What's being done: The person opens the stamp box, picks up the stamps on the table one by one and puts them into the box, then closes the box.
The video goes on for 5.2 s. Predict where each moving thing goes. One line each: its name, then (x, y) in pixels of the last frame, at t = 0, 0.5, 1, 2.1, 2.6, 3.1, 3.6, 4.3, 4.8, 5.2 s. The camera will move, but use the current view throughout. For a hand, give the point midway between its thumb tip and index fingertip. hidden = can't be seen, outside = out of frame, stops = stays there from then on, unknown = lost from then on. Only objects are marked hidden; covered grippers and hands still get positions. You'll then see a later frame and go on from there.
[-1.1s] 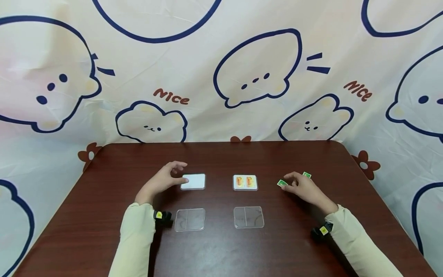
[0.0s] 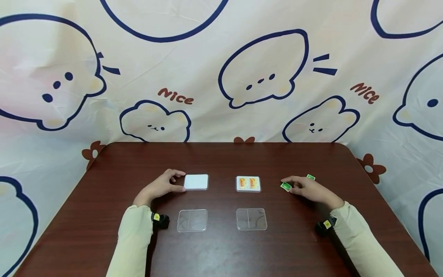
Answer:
green stamp: (286, 186) (287, 187) (287, 188) (277, 184) (257, 179) (228, 179) (208, 178) (198, 178) (195, 179) (193, 181)
right hand: (282, 185) (281, 188) (282, 189) (270, 185) (250, 180) (222, 180) (201, 179) (189, 180) (186, 182) (185, 182)

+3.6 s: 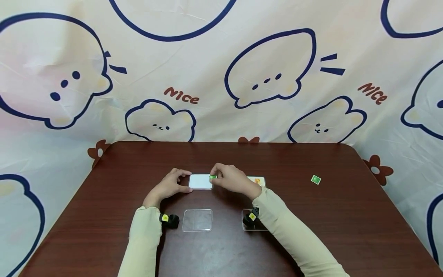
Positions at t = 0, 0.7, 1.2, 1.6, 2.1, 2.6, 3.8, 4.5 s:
green stamp: (213, 178) (203, 178) (200, 179) (197, 180) stops
right hand: (206, 179) (194, 180) (191, 182) (190, 182) (193, 183) (195, 179) (267, 165) (308, 168)

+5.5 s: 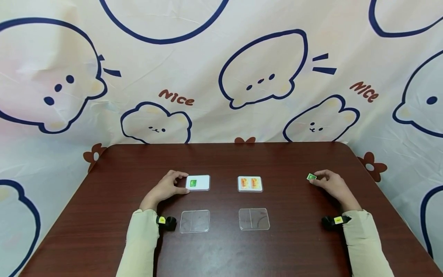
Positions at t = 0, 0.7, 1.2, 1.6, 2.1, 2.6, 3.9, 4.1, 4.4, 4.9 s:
green stamp: (311, 178) (311, 179) (310, 180) (298, 177) (270, 171) (248, 170) (209, 179) (206, 181) stops
right hand: (308, 177) (307, 179) (306, 180) (295, 177) (267, 171) (244, 170) (204, 180) (201, 181) stops

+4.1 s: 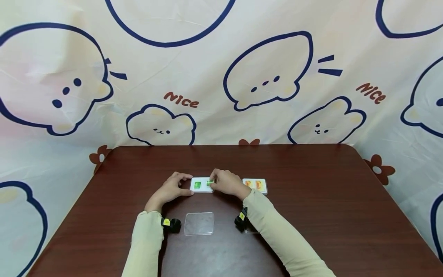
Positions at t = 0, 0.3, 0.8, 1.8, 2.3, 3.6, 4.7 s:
clear plastic lid: (199, 223) (199, 223) (199, 223) (199, 223) (199, 223) (202, 220) (203, 185)
right hand: (205, 183) (203, 183) (203, 185) (205, 206) (205, 223) (207, 219) (206, 185)

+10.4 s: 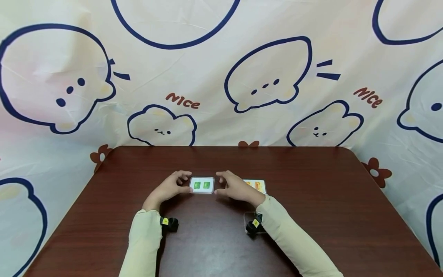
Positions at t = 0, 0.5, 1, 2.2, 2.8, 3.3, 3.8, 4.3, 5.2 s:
clear plastic lid with divider line: (255, 223) (255, 223) (255, 223) (261, 222) (261, 218) (256, 202) (256, 189) stops
left hand: (188, 181) (205, 176) (234, 177) (240, 188) stops
right hand: (211, 183) (231, 194) (254, 214) (258, 222) (259, 218) (256, 202) (255, 191) (254, 187) (253, 185)

